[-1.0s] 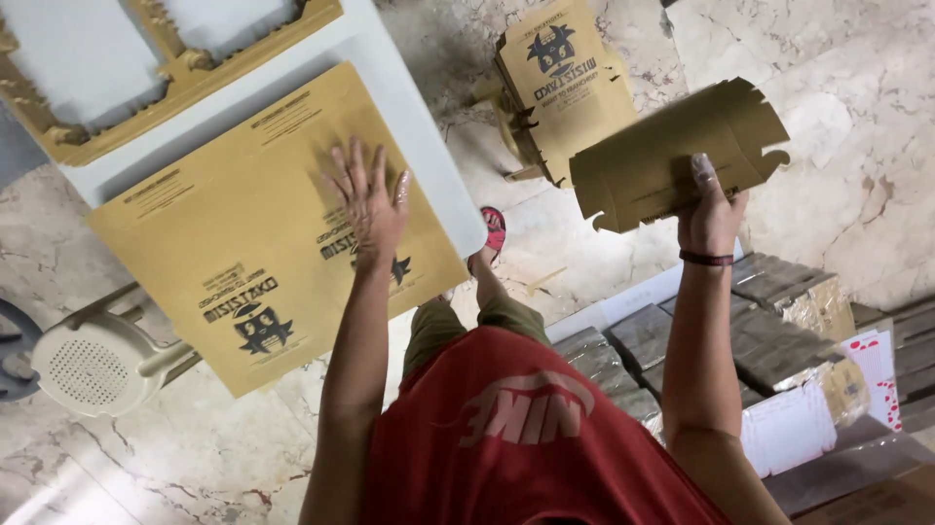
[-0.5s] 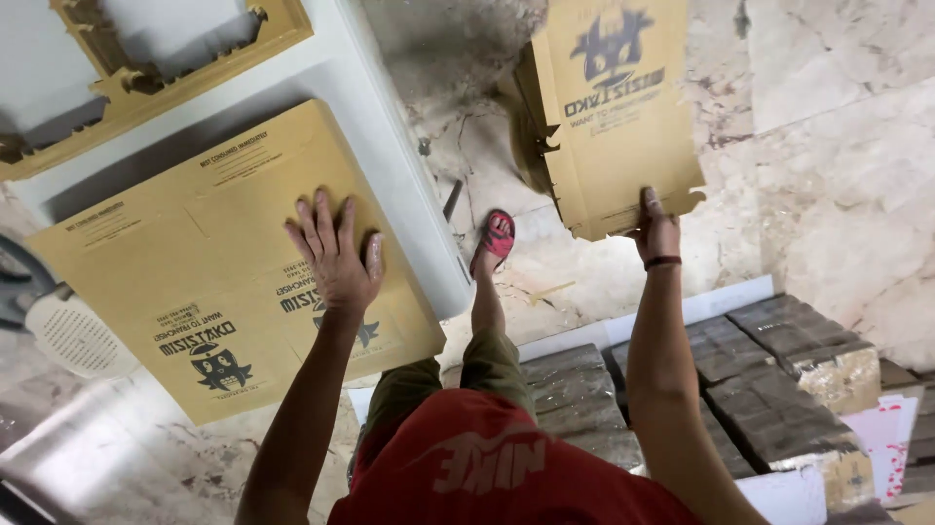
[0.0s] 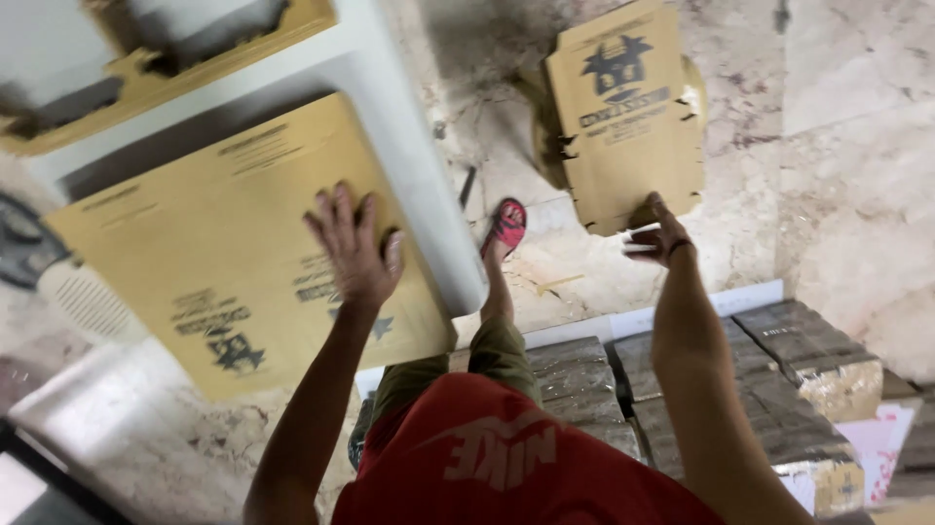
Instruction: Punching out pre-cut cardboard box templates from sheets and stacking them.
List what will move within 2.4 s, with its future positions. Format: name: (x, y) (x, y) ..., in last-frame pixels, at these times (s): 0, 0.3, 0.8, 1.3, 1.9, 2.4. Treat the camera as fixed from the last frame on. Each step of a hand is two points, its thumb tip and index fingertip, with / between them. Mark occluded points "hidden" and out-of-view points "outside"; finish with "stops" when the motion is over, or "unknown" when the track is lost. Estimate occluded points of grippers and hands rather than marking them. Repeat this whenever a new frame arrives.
large printed cardboard sheet: (251, 245) (251, 245) (303, 257) (267, 256) (257, 267) (264, 254)
left hand: (400, 231)/(373, 194) (400, 242)/(366, 205) (207, 347)/(187, 338) (181, 374)/(178, 350) (173, 378)/(167, 356) (186, 366)/(186, 356)
right hand: (654, 199)/(653, 215) (595, 227)/(590, 242) (455, 317)/(469, 312) (456, 310)/(466, 308) (442, 322)/(456, 323) (437, 326)/(450, 327)

